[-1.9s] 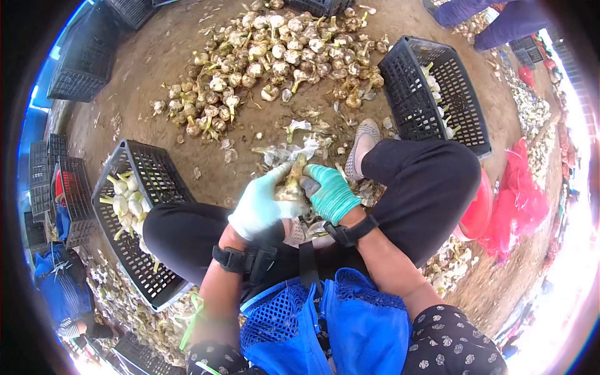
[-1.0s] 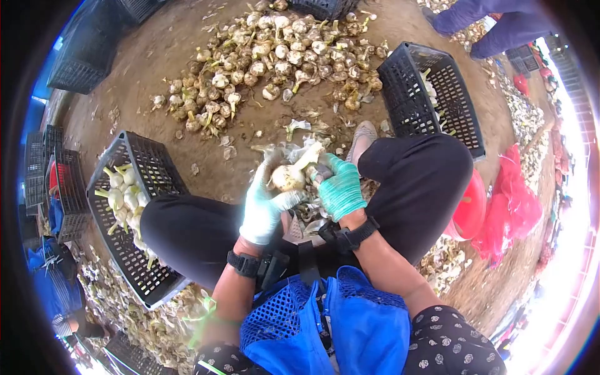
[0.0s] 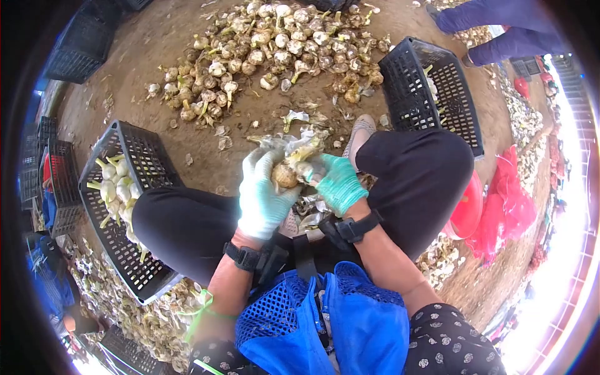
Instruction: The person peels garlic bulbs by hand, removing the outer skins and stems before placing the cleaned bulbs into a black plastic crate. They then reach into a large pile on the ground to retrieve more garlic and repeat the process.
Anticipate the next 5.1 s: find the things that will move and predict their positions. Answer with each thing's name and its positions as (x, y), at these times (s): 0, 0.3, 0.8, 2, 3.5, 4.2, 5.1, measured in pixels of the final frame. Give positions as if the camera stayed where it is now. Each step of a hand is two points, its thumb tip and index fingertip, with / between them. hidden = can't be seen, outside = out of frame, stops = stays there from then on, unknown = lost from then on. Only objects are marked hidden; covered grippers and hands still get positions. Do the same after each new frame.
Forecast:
garlic bulb with stem: (285, 175) (287, 179) (289, 178) (291, 183) (253, 165) (261, 155) (111, 169)
left hand: (294, 185)/(279, 153) (293, 187)/(281, 156) (272, 167)/(289, 156) (301, 195)/(288, 149) (278, 171)/(269, 160) (235, 147)/(266, 139) (101, 188)/(128, 142)
right hand: (301, 166)/(303, 160) (304, 172)/(307, 164) (307, 169)/(302, 158) (335, 152)/(335, 129) (285, 218)/(279, 204) (308, 168)/(312, 152) (306, 160)/(302, 151)

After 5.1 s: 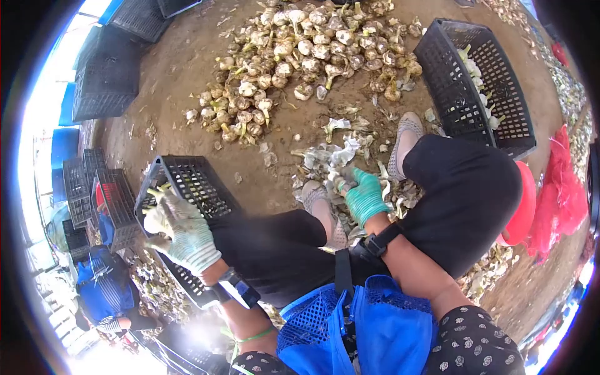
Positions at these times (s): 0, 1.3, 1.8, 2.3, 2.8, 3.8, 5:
garlic bulb with stem: hidden (336, 182) (317, 197) (317, 195) (313, 199) (315, 212) (309, 209)
left hand: (151, 236)/(167, 193) (346, 190)/(335, 158) (328, 211)/(319, 176) (308, 194)/(319, 176) (293, 180)/(314, 175) (326, 239)/(318, 183) (293, 191)/(303, 187)
right hand: (342, 182)/(338, 172) (341, 172)/(347, 176) (340, 194)/(337, 186) (345, 192)/(345, 188) (342, 207)/(336, 197) (344, 188)/(342, 186) (325, 209)/(325, 193)

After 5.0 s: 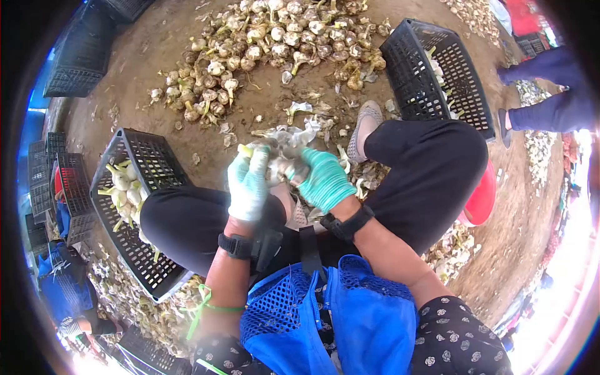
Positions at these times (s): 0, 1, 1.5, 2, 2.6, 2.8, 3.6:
garlic bulb with stem: (275, 170) (235, 169) (143, 169) hidden hidden hidden hidden
garlic bulb with green stem: hidden hidden hidden hidden (278, 60) (297, 110) (279, 175)
left hand: (260, 147)/(270, 146) (247, 156)/(250, 159) (137, 167)/(137, 159) (253, 50)/(247, 48) (279, 57)/(274, 53) (294, 91)/(294, 99) (294, 202)/(289, 146)
right hand: (290, 170)/(290, 155) (299, 175)/(294, 158) (278, 181)/(275, 172) (304, 133)/(295, 126) (307, 126)/(303, 123) (313, 109)/(317, 107) (304, 158)/(301, 145)

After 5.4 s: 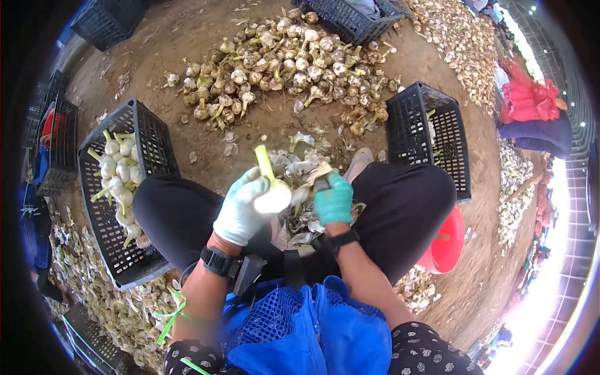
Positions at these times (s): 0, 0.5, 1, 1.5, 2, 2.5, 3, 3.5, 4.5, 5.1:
garlic bulb with green stem: (273, 196) (270, 214) (276, 206) (278, 182) (138, 156) hidden hidden hidden hidden hidden
large garlic bulb with stem: hidden hidden hidden hidden hidden hidden (282, 76) (321, 162) (252, 193) (265, 189)
left hand: (261, 177)/(274, 169) (269, 203)/(287, 164) (280, 206)/(286, 162) (260, 173)/(263, 160) (146, 162)/(152, 136) (278, 86)/(276, 87) (276, 83)/(271, 82) (325, 180)/(331, 139) (236, 202)/(250, 178) (278, 175)/(275, 166)
right hand: (322, 181)/(317, 178) (293, 204)/(289, 190) (300, 211)/(303, 196) (310, 190)/(312, 184) (304, 187)/(302, 165) (295, 165)/(289, 157) (305, 148)/(301, 146) (326, 158)/(324, 153) (286, 194)/(289, 177) (305, 194)/(300, 177)

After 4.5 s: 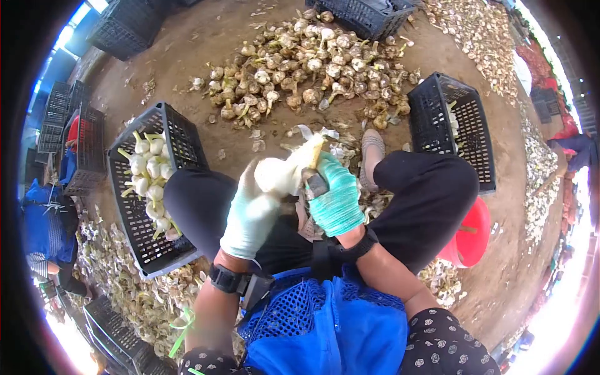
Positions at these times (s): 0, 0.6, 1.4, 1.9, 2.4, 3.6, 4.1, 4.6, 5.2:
large garlic bulb with stem: (275, 176) (288, 175) (284, 177) (283, 170) (272, 152) (266, 147) hidden hidden hidden
small garlic bulb with stem: hidden hidden hidden hidden hidden hidden hidden (273, 83) (325, 145)
left hand: (259, 182)/(272, 163) (299, 160)/(297, 154) (278, 155)/(285, 156) (257, 138)/(278, 146) (246, 142)/(259, 140) (255, 141)/(261, 137) (235, 88)/(240, 91) (280, 97)/(280, 90) (326, 156)/(326, 126)
right hand: (306, 177)/(308, 162) (326, 180)/(321, 164) (331, 175)/(329, 169) (302, 183)/(304, 169) (306, 176)/(320, 142) (307, 141)/(305, 131) (297, 158)/(294, 153) (309, 144)/(307, 138) (330, 135)/(333, 134)

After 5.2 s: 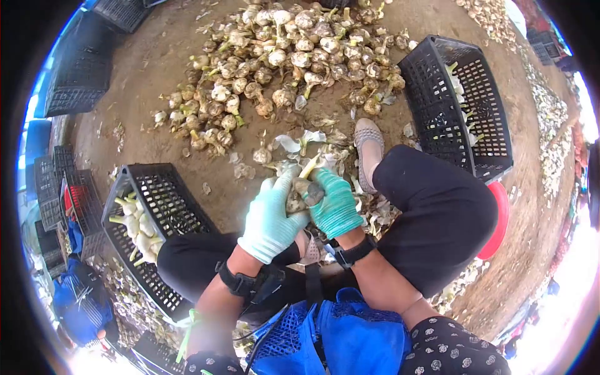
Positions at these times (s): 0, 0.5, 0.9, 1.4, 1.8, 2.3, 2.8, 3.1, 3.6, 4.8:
small garlic bulb with stem: (296, 198) (297, 240) (289, 230) (283, 231) (289, 234) (290, 229) (272, 228) (287, 235) (295, 233) (279, 230)
left hand: (301, 211)/(292, 171) (305, 259)/(297, 214) (266, 229)/(295, 219) (267, 220)/(277, 207) (279, 250)/(286, 225) (267, 218)/(277, 209) (251, 212)/(262, 209) (281, 221)/(284, 214) (286, 224)/(286, 219) (247, 215)/(267, 210)
right hand: (300, 183)/(304, 177) (305, 231)/(302, 216) (322, 226)/(318, 213) (310, 240)/(310, 230) (342, 201)/(344, 192) (293, 255)/(296, 244) (331, 215)/(333, 197) (304, 232)/(305, 218) (305, 237)/(307, 230) (302, 223)/(309, 218)

